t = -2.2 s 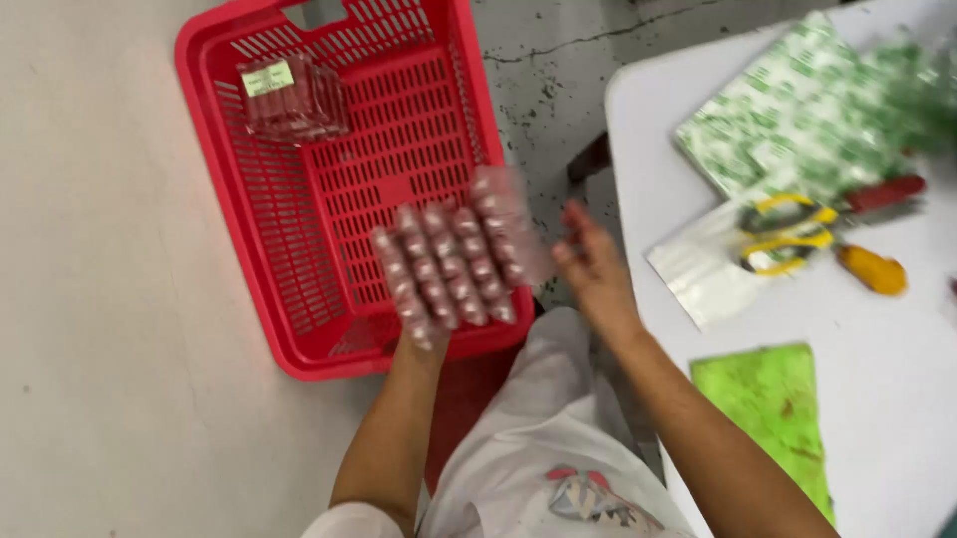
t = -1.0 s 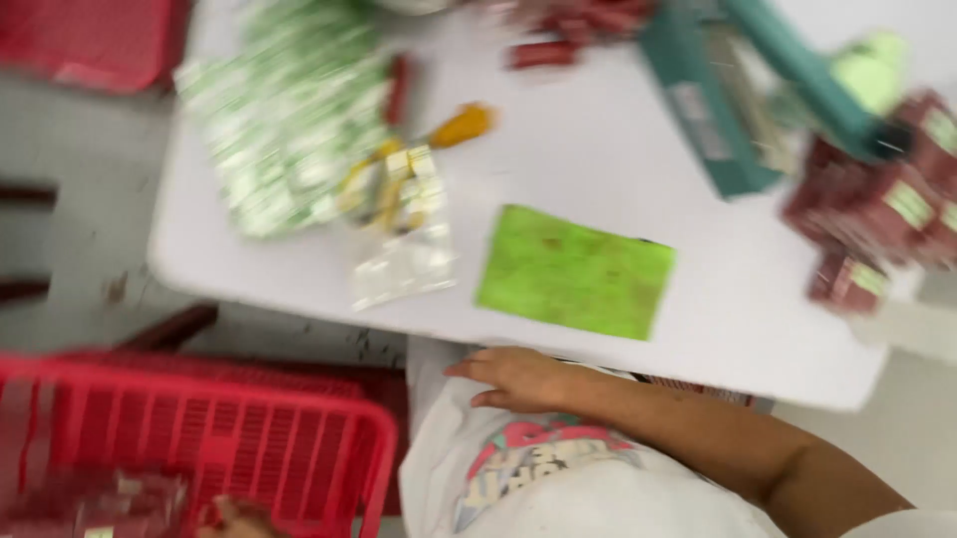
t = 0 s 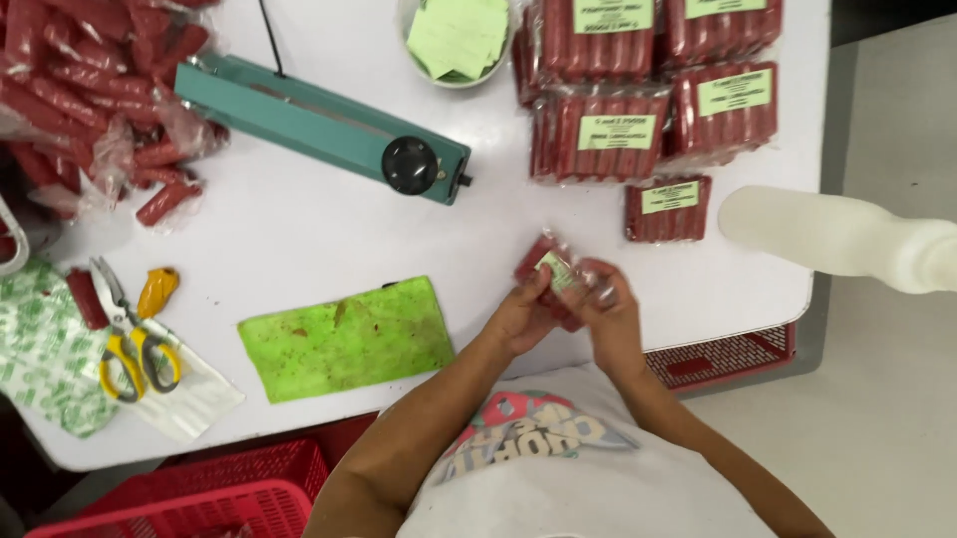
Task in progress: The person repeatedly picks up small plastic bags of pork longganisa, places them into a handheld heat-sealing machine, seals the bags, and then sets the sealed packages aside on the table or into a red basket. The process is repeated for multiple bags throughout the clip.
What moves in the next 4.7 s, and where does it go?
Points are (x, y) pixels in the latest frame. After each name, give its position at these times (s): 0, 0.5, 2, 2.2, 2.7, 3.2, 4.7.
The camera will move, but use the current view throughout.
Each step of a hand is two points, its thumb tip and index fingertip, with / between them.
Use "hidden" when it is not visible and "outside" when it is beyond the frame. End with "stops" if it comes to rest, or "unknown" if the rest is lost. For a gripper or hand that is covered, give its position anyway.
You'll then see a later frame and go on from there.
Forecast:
teal heat sealer: (321, 129) (321, 129) (302, 114) (302, 113) (298, 115) (291, 127) (312, 130)
labelled longganisa pack: (556, 279) (428, 310) (311, 167) (318, 171) (321, 173) (318, 189) (468, 251)
labelled longganisa pack: (667, 209) (667, 209) (667, 209) (667, 209) (667, 209) (667, 209) (513, 293)
left hand: (549, 264)/(570, 270) (411, 278)/(434, 273) (263, 162)/(280, 148) (268, 180)/(279, 161) (269, 198)/(296, 177) (290, 196)/(293, 163) (485, 287)/(488, 271)
right hand: (566, 287)/(588, 265) (466, 280)/(470, 272) (391, 141)/(376, 147) (387, 138)/(370, 144) (407, 146)/(372, 145) (355, 171)/(348, 139) (575, 303)/(581, 278)

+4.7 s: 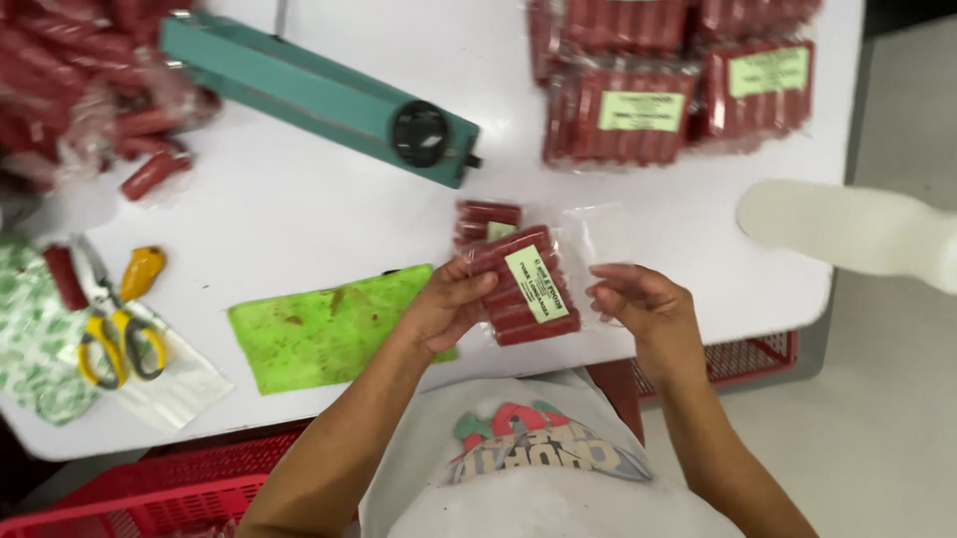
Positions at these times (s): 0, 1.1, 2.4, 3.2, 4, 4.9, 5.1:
teal heat sealer: (317, 99) (292, 82) (289, 84) (324, 95) (324, 95) (310, 88) (313, 91)
labelled longganisa pack: (526, 284) (315, 143) (316, 148) (477, 247) stops
labelled longganisa pack: (631, 114) (631, 114) (631, 114) (631, 114) (554, 271) (315, 146) (300, 140)
left hand: (497, 276)/(500, 260) (267, 146)/(280, 125) (277, 143)/(291, 123) (485, 235)/(467, 213) (535, 233)/(548, 225) (262, 134)/(281, 117) (251, 130)/(260, 115)
right hand: (595, 295)/(601, 269) (416, 108)/(378, 107) (389, 119)/(369, 112) (560, 289)/(572, 237) (612, 235)/(625, 171) (336, 129)/(336, 82) (345, 105)/(343, 80)

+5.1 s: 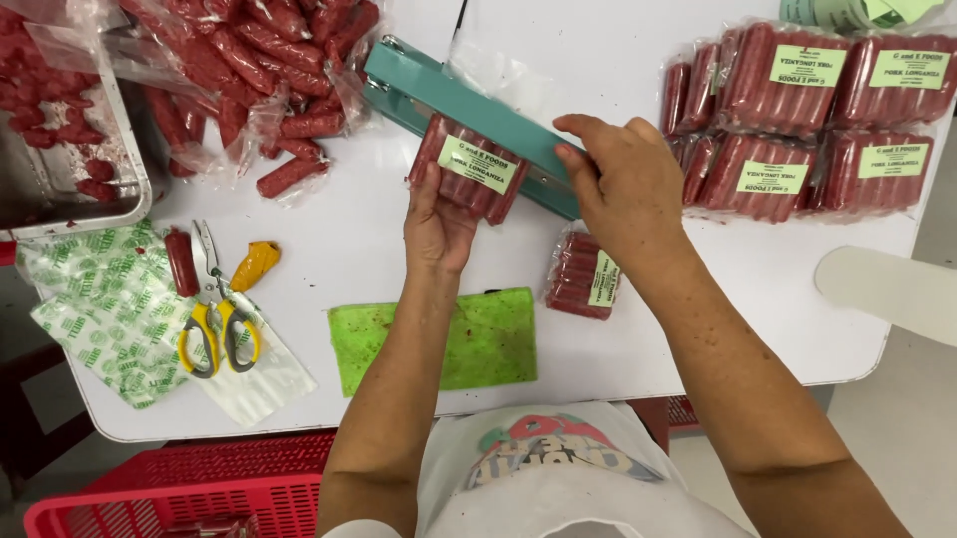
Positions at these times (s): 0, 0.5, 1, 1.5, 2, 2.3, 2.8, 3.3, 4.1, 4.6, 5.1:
teal heat sealer: (476, 123) (472, 122) (471, 128) (468, 123) (482, 120) (495, 132) (495, 132) (495, 132) (495, 127) (486, 126) (479, 127)
labelled longganisa pack: (470, 169) (465, 173) (466, 172) (461, 177) (501, 244) (548, 318) (596, 278) stops
labelled longganisa pack: (760, 178) (760, 178) (760, 178) (760, 178) (760, 178) (760, 178) (747, 179) (714, 266) (514, 213) (473, 171) (472, 172)
left hand: (435, 156)/(439, 142) (430, 154)/(438, 142) (438, 156)/(457, 151) (418, 172)/(440, 152) (516, 237)/(506, 206) (569, 310)/(559, 255) (621, 275)/(586, 225) (743, 255)/(725, 237) (494, 181)/(494, 172) (436, 160)/(435, 150) (434, 158)/(437, 145)
right hand: (561, 153)/(560, 130) (578, 153)/(559, 137) (582, 151)/(560, 135) (580, 153)/(559, 137) (606, 212)/(612, 151) (598, 350)/(603, 285) (734, 240)/(773, 146) (703, 304)/(772, 223) (608, 170)/(626, 106) (571, 144)/(566, 126) (581, 145)/(566, 133)

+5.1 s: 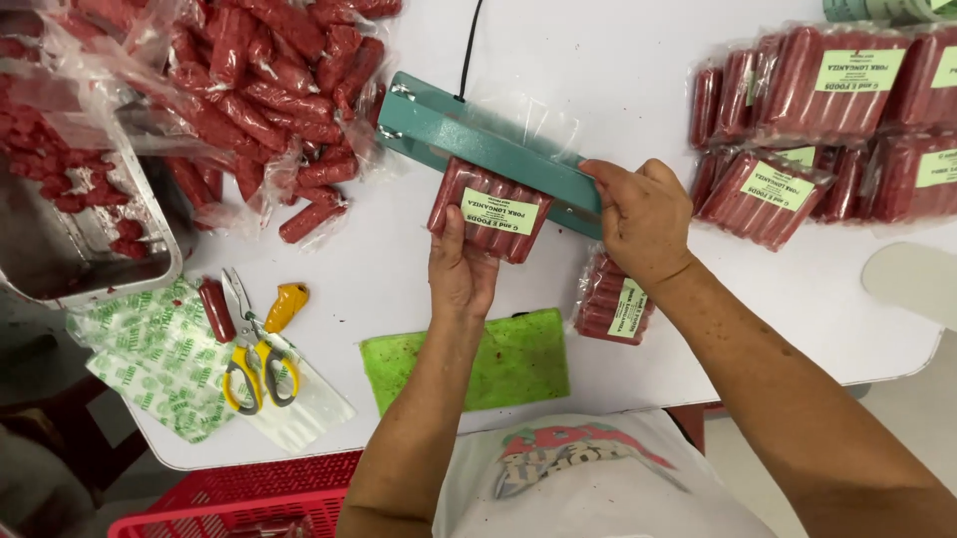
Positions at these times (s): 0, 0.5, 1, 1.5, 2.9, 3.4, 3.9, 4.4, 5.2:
teal heat sealer: (493, 149) (494, 152) (524, 141) (504, 174) (497, 160) (497, 160) (497, 160) (497, 160) (487, 165)
labelled longganisa pack: (490, 211) (489, 212) (499, 205) (528, 317) (612, 352) (619, 303) stops
labelled longganisa pack: (764, 197) (764, 197) (764, 197) (764, 197) (764, 197) (764, 197) (764, 196) (686, 341) (488, 215)
left hand: (452, 207)/(453, 190) (447, 190)/(457, 184) (471, 228)/(468, 207) (525, 356)/(524, 288) (621, 351)/(610, 319) (658, 303)/(628, 267) (756, 203)/(727, 160) (672, 357)/(670, 297) (456, 221)/(462, 189)
right hand: (604, 182)/(586, 169) (605, 191)/(581, 173) (617, 175)/(597, 166) (675, 336)/(649, 258) (679, 412)/(714, 333) (734, 327)/(760, 281) (772, 222)/(798, 202) (855, 368)/(771, 309) (566, 205)/(572, 193)

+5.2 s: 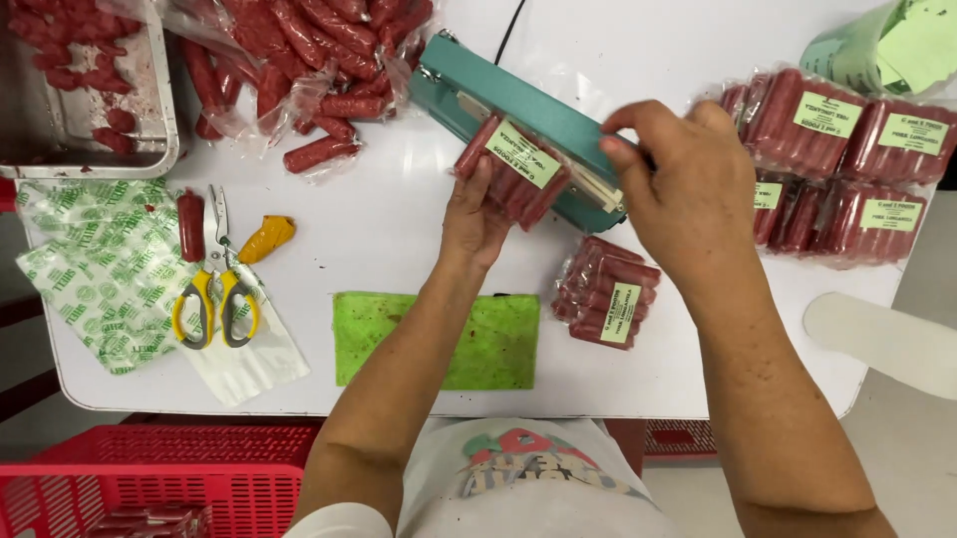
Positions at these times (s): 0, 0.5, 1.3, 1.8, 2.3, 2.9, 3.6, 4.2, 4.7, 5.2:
teal heat sealer: (520, 123) (512, 123) (511, 114) (513, 116) (535, 140) stops
labelled longganisa pack: (513, 167) (499, 163) (501, 159) (498, 160) (519, 310) (581, 364) (627, 357) (632, 305) (605, 320) (331, 454)
left hand: (486, 161)/(491, 142) (475, 151)/(474, 143) (471, 150)/(477, 145) (478, 155)/(477, 138) (469, 311)/(463, 280) (524, 369)/(529, 313) (610, 365)/(614, 315) (648, 305)/(604, 255) (637, 335)/(612, 268) (329, 466)/(328, 424)
right hand: (608, 140)/(614, 132) (622, 152)/(607, 151) (612, 151)/(601, 153) (612, 154)/(600, 152) (661, 280)/(640, 255) (683, 387)/(661, 302) (884, 307)/(889, 285) (711, 328)/(696, 299) (650, 300)/(613, 285) (331, 485)/(309, 404)

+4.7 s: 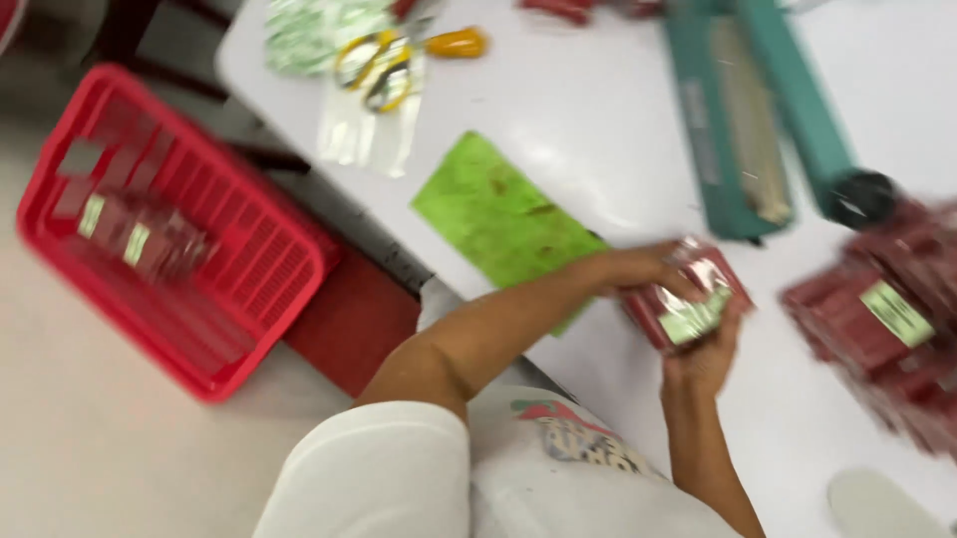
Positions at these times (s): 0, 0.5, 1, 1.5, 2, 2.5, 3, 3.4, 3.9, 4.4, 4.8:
teal heat sealer: (755, 112) (755, 112) (755, 112) (755, 112) (755, 112) (755, 112) (755, 112) (755, 112) (738, 74) (705, 96) (709, 91)
labelled longganisa pack: (688, 299) (391, 216) (162, 282) (147, 267) hidden hidden hidden hidden hidden hidden hidden
labelled longganisa pack: (875, 317) (875, 317) (875, 317) (875, 317) (875, 317) (849, 307) (728, 298) (690, 275) (697, 114) (686, 116) (691, 110)
left hand: (721, 317)/(724, 266) (380, 227)/(404, 198) (170, 285)/(194, 265) (132, 269)/(148, 263) (311, 225)/(321, 217) (611, 313)/(626, 310) (753, 286)/(737, 271) (727, 250)/(725, 262) (690, 95)/(690, 85) (681, 102)/(680, 85) (661, 83)/(685, 89)
right hand: (753, 301)/(716, 279) (377, 236)/(425, 146) (160, 315)/(135, 270) (266, 319)/(271, 303) (373, 254)/(389, 266) (780, 298)/(878, 258) (787, 317)/(801, 285) (740, 286)/(759, 284) (797, 130)/(827, 106) (791, 165)/(783, 146) (785, 176)/(783, 145)

